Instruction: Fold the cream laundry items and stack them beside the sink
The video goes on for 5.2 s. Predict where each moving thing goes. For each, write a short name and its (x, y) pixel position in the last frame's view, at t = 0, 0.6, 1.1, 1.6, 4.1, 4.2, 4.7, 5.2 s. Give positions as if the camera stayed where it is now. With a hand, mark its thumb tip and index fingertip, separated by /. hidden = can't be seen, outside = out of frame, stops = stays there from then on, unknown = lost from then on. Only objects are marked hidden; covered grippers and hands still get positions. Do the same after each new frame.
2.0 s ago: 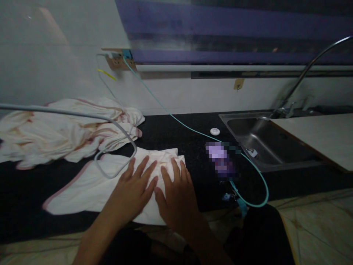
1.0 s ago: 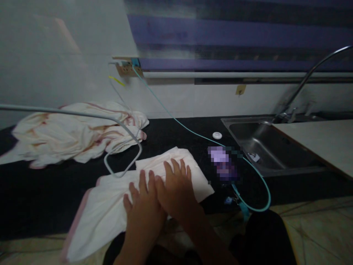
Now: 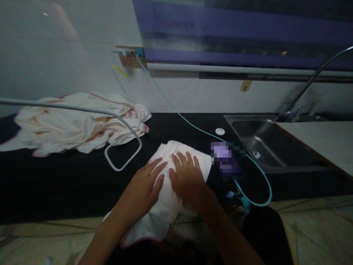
cream garment with pink trim: (165, 190) (179, 188) (181, 182) (180, 184) (182, 189) (182, 191) (180, 175) (179, 171)
left hand: (161, 178)/(167, 164) (177, 175)/(170, 162) (179, 164)/(173, 153) (178, 167)/(173, 155) (163, 234)/(149, 200) (164, 227)/(169, 195) (171, 187)/(173, 179) (167, 154)/(160, 142)
right hand: (171, 170)/(173, 157) (175, 159)/(167, 151) (177, 151)/(172, 144) (186, 162)/(181, 152) (203, 218)/(191, 215) (202, 218)/(189, 219) (200, 183)/(198, 180) (197, 157)/(206, 141)

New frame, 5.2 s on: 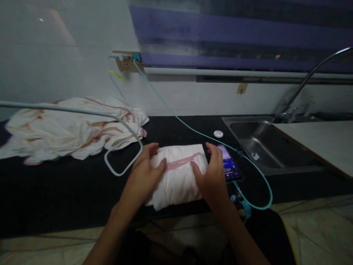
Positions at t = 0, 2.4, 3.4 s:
cream garment with pink trim: (178, 175) (221, 184) (210, 119)
left hand: (166, 158)/(158, 146) (176, 170)/(187, 163) (206, 113)/(198, 108)
right hand: (196, 161)/(205, 144) (246, 168)/(236, 160) (215, 114)/(217, 112)

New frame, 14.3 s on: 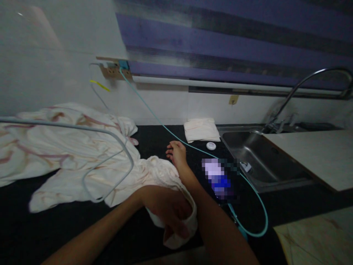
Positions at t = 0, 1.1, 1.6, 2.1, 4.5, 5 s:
cream long garment: (130, 184) (128, 175) (128, 175) (124, 179) stops
left hand: (184, 242)/(169, 221) (169, 148)/(169, 139) (164, 145)/(162, 135) (154, 184)/(167, 171) (163, 159)/(163, 159) unknown
right hand: (171, 141)/(172, 143) (171, 141)/(168, 143) (172, 144)/(171, 142) (161, 148)/(165, 143) (168, 154)/(166, 146) unknown

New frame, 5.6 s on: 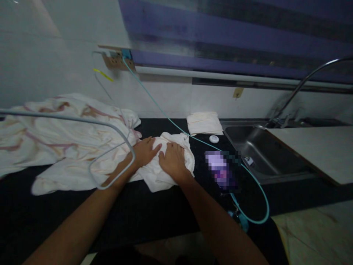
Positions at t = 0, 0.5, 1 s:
left hand: (160, 147)/(158, 140) (173, 159)/(170, 158) (180, 191)/(161, 189)
right hand: (162, 152)/(165, 148) (175, 144)/(174, 137) (173, 144)/(169, 142)

